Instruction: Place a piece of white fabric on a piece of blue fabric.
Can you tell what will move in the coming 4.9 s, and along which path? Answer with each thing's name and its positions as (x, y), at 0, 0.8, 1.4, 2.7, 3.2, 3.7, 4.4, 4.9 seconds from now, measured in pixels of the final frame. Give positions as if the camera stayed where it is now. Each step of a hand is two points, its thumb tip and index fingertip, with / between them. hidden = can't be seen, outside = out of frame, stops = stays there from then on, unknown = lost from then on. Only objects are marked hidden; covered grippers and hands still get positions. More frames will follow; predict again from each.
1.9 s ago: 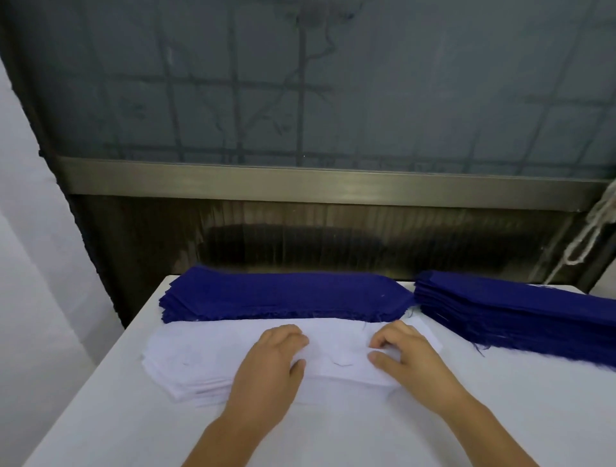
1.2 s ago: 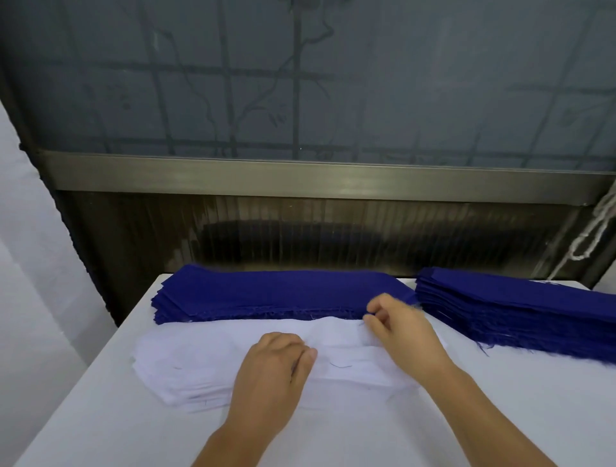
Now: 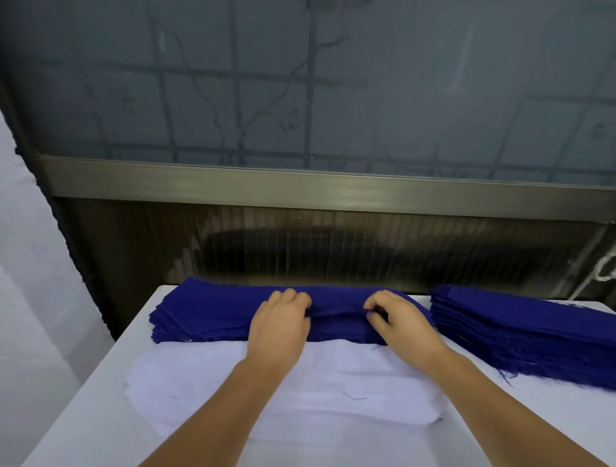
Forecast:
blue fabric piece: (310, 300) outside outside stops
white fabric piece: (298, 377) (298, 377) (298, 377) (319, 368) (302, 357) (307, 374) (321, 355) outside
left hand: (307, 303)/(310, 293) outside outside (308, 359)/(308, 360) (199, 361)/(203, 353) (202, 379)/(203, 387) (170, 379)/(183, 363) outside
right hand: (369, 313)/(362, 312) outside (431, 462)/(422, 453) (371, 359)/(369, 356) (399, 360)/(393, 358) (408, 386)/(404, 387) (474, 367)/(459, 362) outside

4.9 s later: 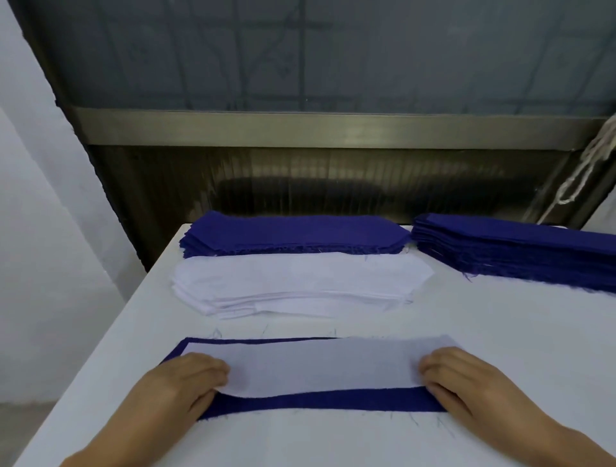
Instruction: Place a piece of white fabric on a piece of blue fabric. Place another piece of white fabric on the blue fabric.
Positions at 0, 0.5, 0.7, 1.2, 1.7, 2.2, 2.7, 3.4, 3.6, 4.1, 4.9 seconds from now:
white fabric piece: (303, 274) (303, 274) (303, 274) (303, 274) (303, 274) (330, 269) (317, 269) (320, 364) (320, 365) (323, 373) (323, 373)
blue fabric piece: (296, 231) (296, 231) (296, 231) (296, 231) (296, 231) (296, 231) (296, 231) (296, 231) (296, 231) (296, 231) (310, 234)
left hand: (221, 375)/(228, 383) (215, 374)/(229, 379) (216, 375)/(223, 383) (270, 315)/(269, 309) (346, 277)/(334, 258) (331, 257)/(323, 276) (243, 272)/(252, 268) (203, 376)/(227, 373) (210, 379)/(227, 372) (261, 288)/(258, 297) (331, 235)/(321, 228)
right hand: (426, 378)/(420, 379) (432, 385)/(417, 390) (432, 388)/(415, 392) (385, 287)/(379, 276) (368, 262)/(372, 273) (358, 268)/(362, 266) (390, 271)/(385, 270) (432, 361)/(415, 367) (430, 386)/(420, 378) (398, 282)/(392, 276) (354, 226)/(362, 235)

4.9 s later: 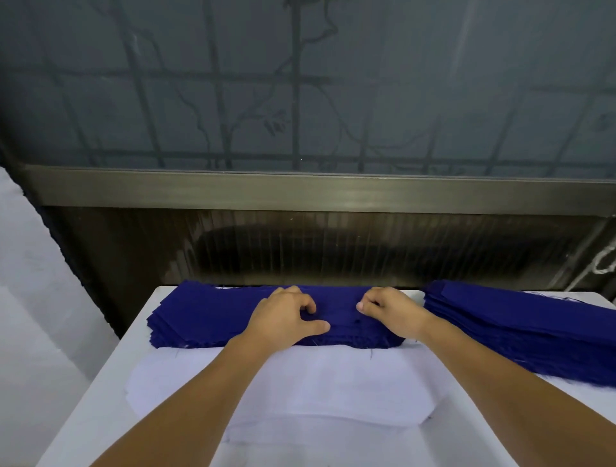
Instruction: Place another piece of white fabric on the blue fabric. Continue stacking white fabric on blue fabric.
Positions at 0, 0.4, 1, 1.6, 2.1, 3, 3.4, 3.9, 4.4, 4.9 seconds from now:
blue fabric piece: (303, 308) (315, 304) (294, 292) (317, 432) outside outside stops
blue fabric piece: hidden hidden (291, 323) (291, 323) (291, 323) (291, 323) (307, 308) (304, 300) (313, 435) outside
left hand: (328, 320)/(317, 305) (312, 299)/(310, 307) (198, 308)/(206, 300) (150, 453)/(167, 456) outside (299, 313)/(299, 299) (318, 315)/(305, 305) (279, 300)/(286, 294) (224, 416)/(236, 410) outside
right hand: (356, 303)/(366, 317) (347, 303)/(359, 311) (387, 299)/(378, 292) outside outside (361, 318)/(359, 309) (358, 302)/(361, 317) (352, 305)/(350, 302) (407, 437)/(404, 445) outside

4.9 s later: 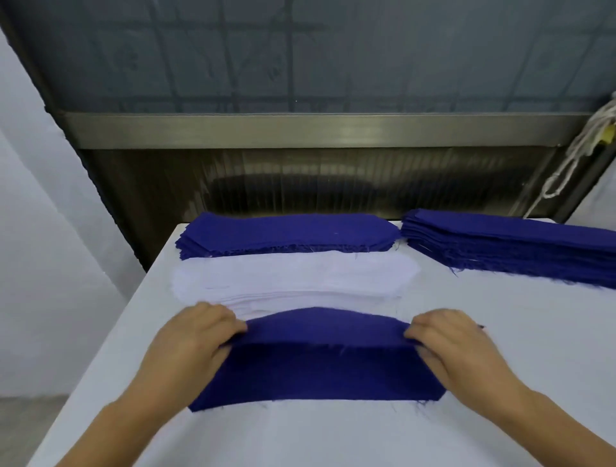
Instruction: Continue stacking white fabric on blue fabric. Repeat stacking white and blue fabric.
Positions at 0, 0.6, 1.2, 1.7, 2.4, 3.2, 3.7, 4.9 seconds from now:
blue fabric piece: (322, 328) (319, 361) (309, 358) (312, 358) (314, 363) (333, 367) stops
left hand: (226, 337)/(241, 334) (205, 407)/(227, 381) (210, 400)/(214, 374) (209, 375)/(219, 369) (247, 378)/(227, 379) (267, 327)/(261, 330) (282, 234)/(282, 219) (306, 266)/(293, 255)
right hand: (424, 340)/(408, 335) (415, 368)/(404, 374) (408, 376)/(394, 372) (416, 361)/(401, 354) (400, 372)/(399, 380) (393, 349)/(404, 360) (358, 230)/(355, 225) (344, 264)/(352, 251)

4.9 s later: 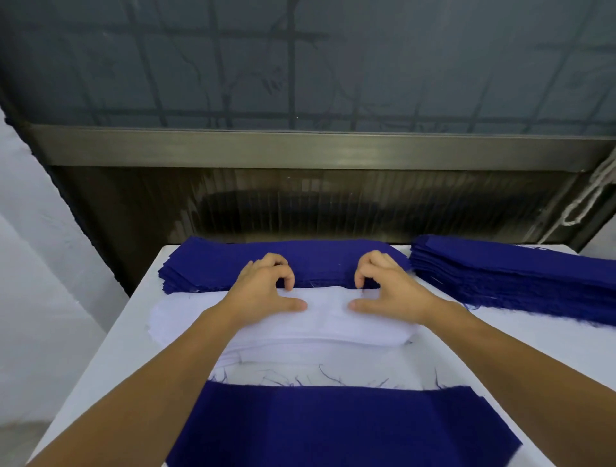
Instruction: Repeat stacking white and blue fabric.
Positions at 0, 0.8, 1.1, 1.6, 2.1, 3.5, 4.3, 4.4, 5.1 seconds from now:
white fabric piece: (308, 317) (321, 313) (325, 311) (311, 310) (299, 305) (333, 426) (335, 431) stops
left hand: (305, 306)/(290, 292) (321, 309)/(322, 309) (319, 306)/(316, 304) (279, 300)/(287, 292) (218, 287)/(225, 279) outside/(232, 457) (293, 319)/(290, 292) (287, 321)/(283, 294) (281, 303)/(284, 306)
right hand: (349, 305)/(357, 290) (353, 294)/(351, 295) (339, 309)/(340, 293) (352, 299)/(346, 296) (377, 288)/(371, 281) (444, 457)/(441, 461) (367, 317)/(365, 302) (368, 324)/(367, 308) (356, 314)/(363, 293)

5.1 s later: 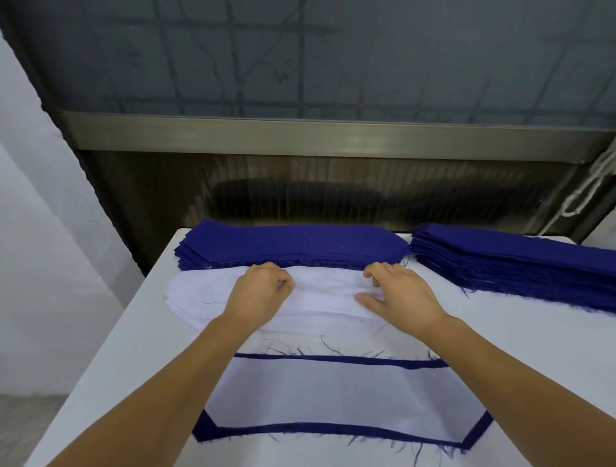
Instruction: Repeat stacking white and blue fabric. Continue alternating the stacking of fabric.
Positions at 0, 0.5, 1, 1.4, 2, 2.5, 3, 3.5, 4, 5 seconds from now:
white fabric piece: (308, 291) (313, 287) (330, 340) (352, 325) (342, 376) (337, 382) (339, 386) (337, 392) (343, 392) (343, 392)
blue fabric piece: (294, 242) (294, 242) (294, 242) (294, 242) (294, 242) (294, 242) (294, 242) (294, 242) (294, 242) (309, 235)
left hand: (287, 279)/(290, 282) (272, 278)/(277, 280) (252, 327)/(257, 320) (259, 319)/(266, 310) (215, 391)/(245, 376) (204, 373)/(223, 380) (193, 391)/(215, 401) (185, 401)/(216, 399) (289, 262)/(301, 251) (305, 231)/(304, 238)
right hand: (357, 291)/(364, 273) (360, 275)/(353, 268) (409, 343)/(409, 350) (460, 330)/(454, 336) (454, 387)/(440, 382) (446, 393)/(436, 392) (448, 393)/(439, 394) (447, 408)/(445, 413) (366, 259)/(362, 249) (343, 236)/(348, 241)

